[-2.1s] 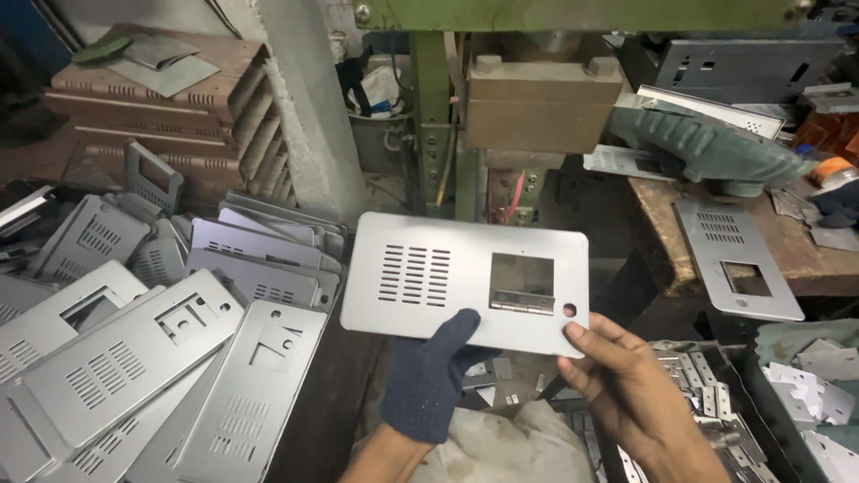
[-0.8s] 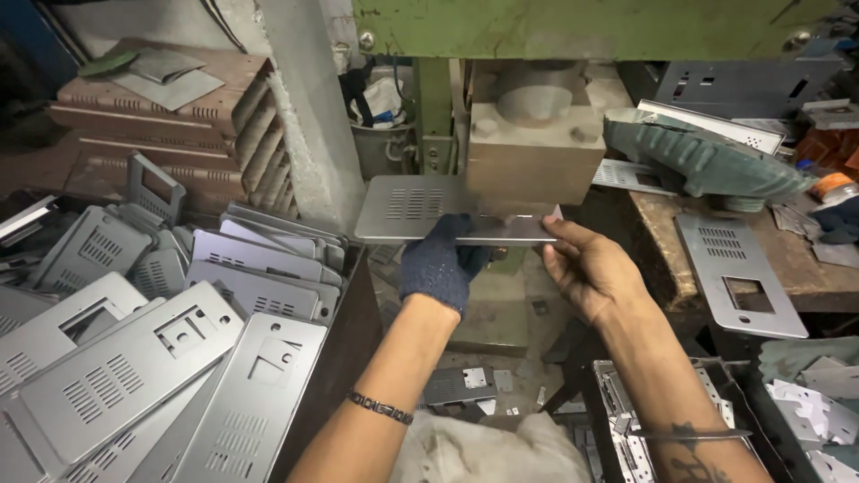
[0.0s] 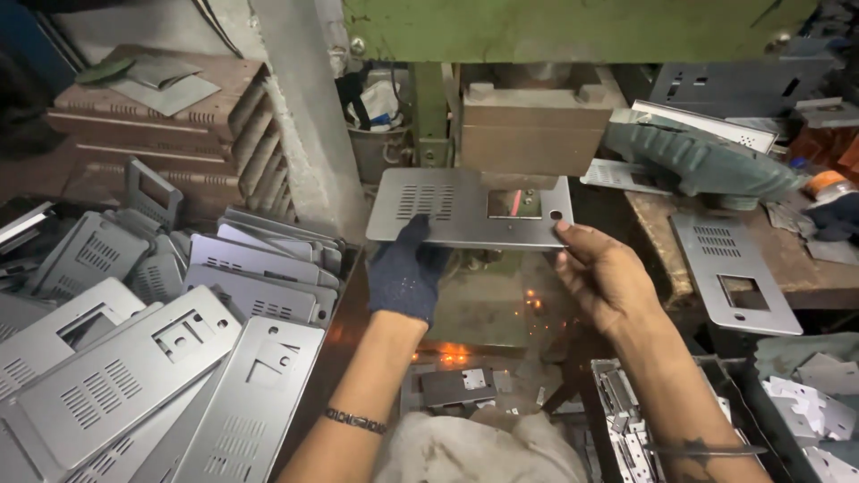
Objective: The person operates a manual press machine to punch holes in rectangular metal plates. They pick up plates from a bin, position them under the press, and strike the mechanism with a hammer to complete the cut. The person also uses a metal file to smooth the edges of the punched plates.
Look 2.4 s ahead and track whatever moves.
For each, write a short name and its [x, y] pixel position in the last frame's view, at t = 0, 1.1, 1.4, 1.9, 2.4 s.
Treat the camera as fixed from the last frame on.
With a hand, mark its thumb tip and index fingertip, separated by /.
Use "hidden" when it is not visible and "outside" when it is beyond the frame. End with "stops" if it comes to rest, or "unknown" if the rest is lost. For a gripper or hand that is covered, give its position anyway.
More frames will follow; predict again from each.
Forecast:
grey vented metal panel: [470, 209] [473, 210] [457, 210] [439, 213] [440, 208]
left hand: [419, 227]/[412, 210] [421, 224]/[412, 207] [406, 224]/[402, 211] [392, 222]/[386, 212] [405, 221]/[401, 208]
right hand: [568, 229]/[566, 230] [570, 233]/[571, 236] [545, 231]/[550, 235] [530, 232]/[527, 233] [605, 278]/[581, 288]

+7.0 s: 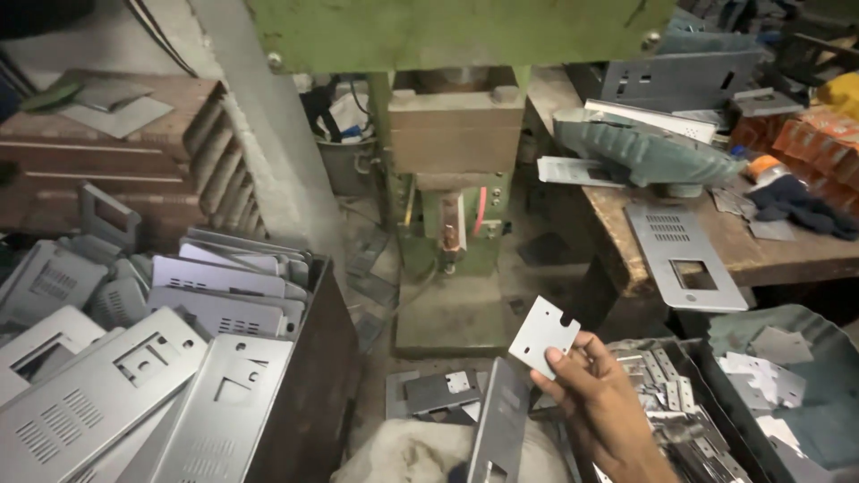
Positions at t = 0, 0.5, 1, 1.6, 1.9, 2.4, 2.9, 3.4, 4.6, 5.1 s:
grey vented metal panel: hidden hidden [507, 442] [482, 361] [484, 354] [481, 360] [485, 359] [482, 298] [525, 342] [526, 355]
small notched metal plate: [544, 337] [543, 357] [603, 363] [536, 370] [532, 352] [546, 329] [582, 319] [641, 330] [525, 387] [518, 399]
right hand: [557, 352]/[558, 339] [556, 377]/[563, 366] [619, 383]/[622, 375] [575, 381]/[571, 349] [563, 369]/[561, 335] [578, 345]/[580, 310] [612, 332]/[614, 302] [666, 345]/[675, 346] [524, 391]/[570, 354] [553, 386]/[560, 361]

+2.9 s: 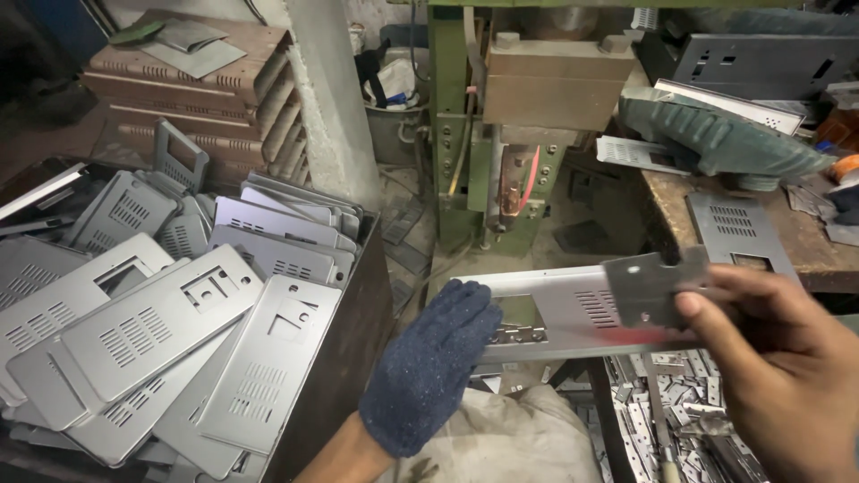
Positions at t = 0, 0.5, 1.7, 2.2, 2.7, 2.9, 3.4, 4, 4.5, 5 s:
grey vented metal panel: [553, 314] [548, 259] [580, 311] [579, 324] [573, 316] [572, 316] [573, 315] [579, 307] [570, 220] [524, 180]
small notched metal plate: [655, 288] [712, 309] [575, 354] [566, 365] [561, 355] [562, 353] [560, 354] [567, 347] [564, 243] [528, 199]
left hand: [467, 351]/[491, 312] [460, 329]/[462, 297] [521, 360]/[535, 343] [529, 377]/[535, 346] [522, 362]/[528, 336] [524, 360]/[528, 342] [523, 366]/[527, 345] [529, 354]/[536, 338] [530, 253]/[527, 238] [499, 210]/[500, 206]
right hand: [688, 304]/[693, 275] [739, 327]/[749, 329] [574, 358]/[625, 328] [602, 358]/[609, 337] [601, 343]/[599, 325] [604, 338]/[600, 326] [599, 345]/[601, 329] [605, 335]/[604, 320] [605, 226]/[601, 222] [556, 180]/[559, 184]

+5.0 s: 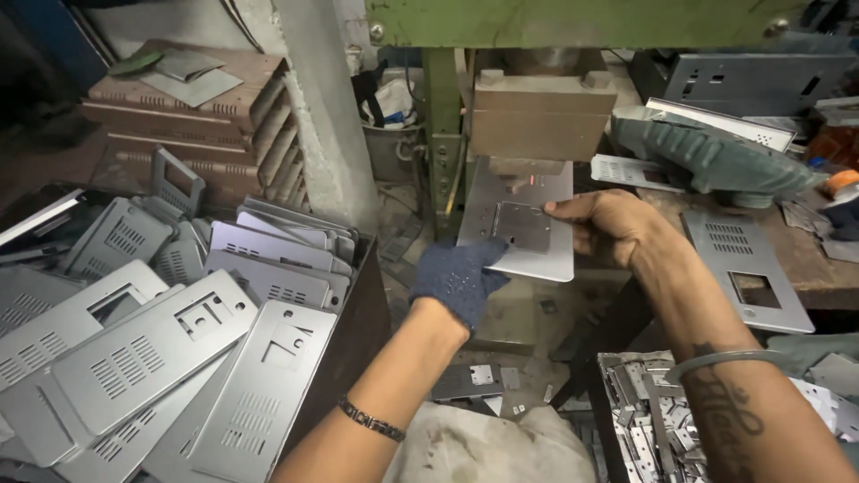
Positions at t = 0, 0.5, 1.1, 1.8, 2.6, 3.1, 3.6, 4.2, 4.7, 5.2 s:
grey vented metal panel: [521, 208] [523, 229] [523, 215] [521, 199] [522, 214] [526, 193] [522, 207] [528, 203] [600, 245] [602, 281]
small notched metal plate: [525, 227] [525, 233] [527, 235] [526, 213] [524, 219] [531, 202] [526, 207] [532, 205] [582, 294] [563, 330]
left hand: [496, 239]/[497, 235] [487, 245]/[485, 236] [465, 266]/[469, 251] [477, 229]/[484, 235] [470, 233]/[479, 234] [474, 223]/[480, 215] [476, 224]/[480, 220] [468, 217]/[477, 216] [517, 303]/[523, 297] [532, 308]/[526, 333]
right hand: [552, 207]/[555, 210] [557, 210]/[552, 206] [553, 215]/[551, 197] [557, 192]/[548, 194] [560, 197]/[560, 202] [562, 171]/[564, 174] [563, 177]/[565, 183] [568, 181]/[558, 174] [624, 276]/[625, 251] [609, 325]/[622, 302]

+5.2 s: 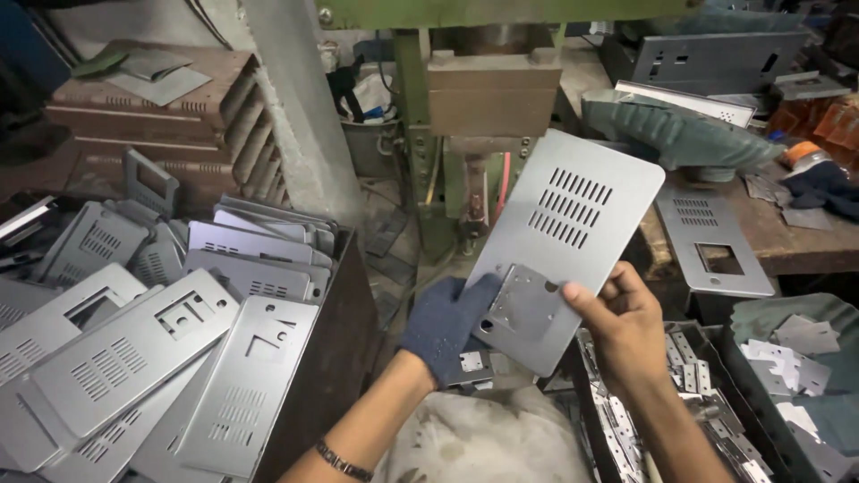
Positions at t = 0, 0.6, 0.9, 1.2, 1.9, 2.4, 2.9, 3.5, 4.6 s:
grey vented metal panel: [561, 251] [587, 269] outside hidden hidden hidden hidden hidden hidden
small notched metal plate: [528, 301] [572, 314] [836, 308] hidden hidden hidden hidden hidden hidden
flat metal file with pale handle: [616, 374] [616, 374] [616, 374] [616, 374] [592, 314] [486, 199] [518, 234] [508, 227] [488, 235]
left hand: [496, 280]/[494, 306] [506, 321]/[518, 303] [477, 345]/[480, 340] [478, 349]/[481, 344] [432, 242]/[445, 241] [461, 178]/[464, 175] [454, 192]/[461, 187] [446, 175]/[465, 200] [456, 188]/[465, 200]
right hand: [570, 292]/[581, 270] [614, 299]/[612, 277] outside/[845, 354] [768, 426]/[768, 423] [637, 382]/[644, 351] [551, 282]/[544, 235] [592, 307]/[590, 278] [579, 305]/[568, 271] [520, 305]/[508, 257]

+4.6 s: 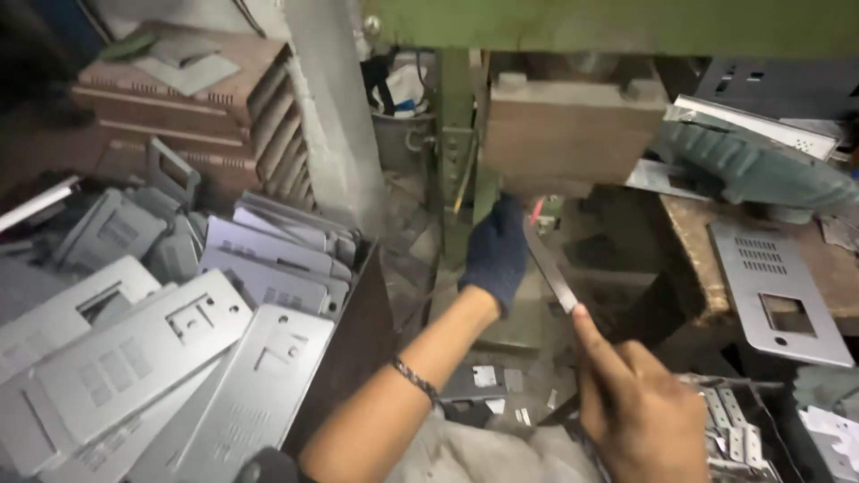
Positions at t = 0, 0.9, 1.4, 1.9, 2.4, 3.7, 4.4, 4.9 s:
flat metal file with pale handle: [557, 282] [573, 267] [561, 242] [535, 214] [517, 211] [563, 284] [539, 246] [520, 244]
left hand: [507, 201]/[514, 215] [531, 175]/[527, 197] [510, 194]/[522, 202] [495, 163]/[507, 184] [481, 166]/[494, 185] [502, 206]/[503, 214] [502, 192]/[504, 201] [486, 179]/[491, 195]
right hand: [575, 357]/[570, 301] [590, 320]/[588, 278] [599, 294]/[601, 266] [562, 258]/[562, 236] [551, 261]/[541, 238] [600, 350]/[590, 302] [571, 298]/[563, 266] [554, 300]/[546, 267]

